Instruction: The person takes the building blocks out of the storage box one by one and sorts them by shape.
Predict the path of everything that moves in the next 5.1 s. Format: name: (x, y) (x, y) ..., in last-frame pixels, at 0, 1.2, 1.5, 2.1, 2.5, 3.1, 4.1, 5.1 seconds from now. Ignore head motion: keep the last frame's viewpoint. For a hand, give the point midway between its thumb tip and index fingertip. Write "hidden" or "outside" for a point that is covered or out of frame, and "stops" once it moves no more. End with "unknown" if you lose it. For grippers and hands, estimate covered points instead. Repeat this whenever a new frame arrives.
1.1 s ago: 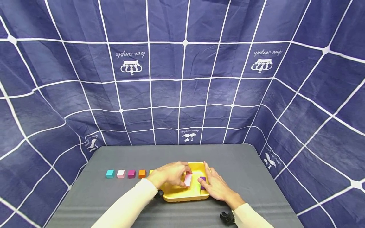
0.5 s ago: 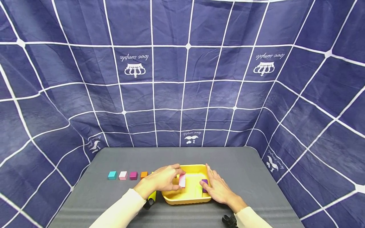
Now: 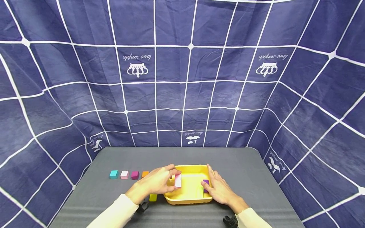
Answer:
long pink block: (178, 181) (156, 180) (149, 181) (139, 183) (135, 187) (131, 190) (131, 190) hidden
left hand: (176, 184) (153, 184) (147, 185) (137, 187) (131, 191) (127, 194) (131, 191) (156, 179)
right hand: (203, 176) (203, 176) (203, 176) (203, 176) (203, 176) (203, 177) (203, 176) (207, 185)

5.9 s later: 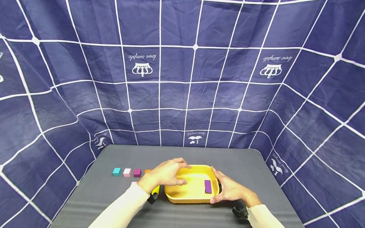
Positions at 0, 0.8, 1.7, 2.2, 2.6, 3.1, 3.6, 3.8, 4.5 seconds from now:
long pale yellow-green block: (200, 187) (200, 187) (200, 187) (200, 186) (200, 186) (199, 185) (197, 183) (194, 182) (184, 181)
left hand: (187, 179) (199, 193) (195, 188) (199, 191) (198, 194) (197, 193) (196, 190) (194, 189) (184, 186)

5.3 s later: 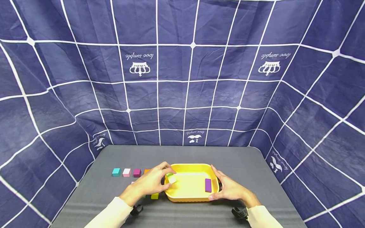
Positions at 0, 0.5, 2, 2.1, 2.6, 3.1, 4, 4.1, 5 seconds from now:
long pale yellow-green block: (172, 179) (163, 178) (133, 177) (131, 177) (123, 181) (121, 186) (121, 188) (121, 188) hidden
left hand: (170, 182) (163, 182) (132, 180) (130, 181) (122, 184) (118, 190) (118, 192) (119, 192) (142, 179)

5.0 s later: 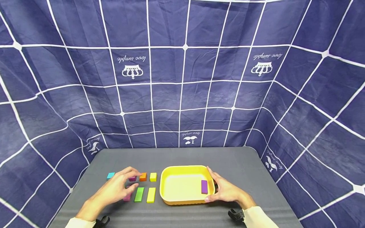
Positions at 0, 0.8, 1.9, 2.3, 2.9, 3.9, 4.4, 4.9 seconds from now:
long purple block: (204, 187) (204, 187) (204, 187) (204, 187) (201, 189) (197, 184) (193, 183) (188, 180)
left hand: (136, 183) (174, 175) (200, 183) (202, 190) (198, 194) (197, 186) (194, 187) (189, 184)

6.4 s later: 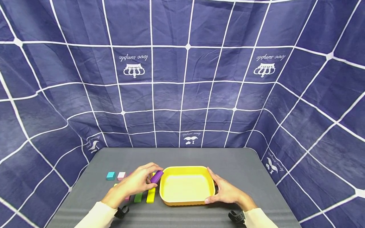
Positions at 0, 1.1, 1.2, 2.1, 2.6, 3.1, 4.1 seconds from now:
long purple block: (156, 177) (139, 179) (138, 179) (125, 183) (116, 185) (108, 187) (104, 189)
left hand: (157, 181) (139, 182) (138, 182) (126, 186) (116, 187) (107, 189) (103, 191)

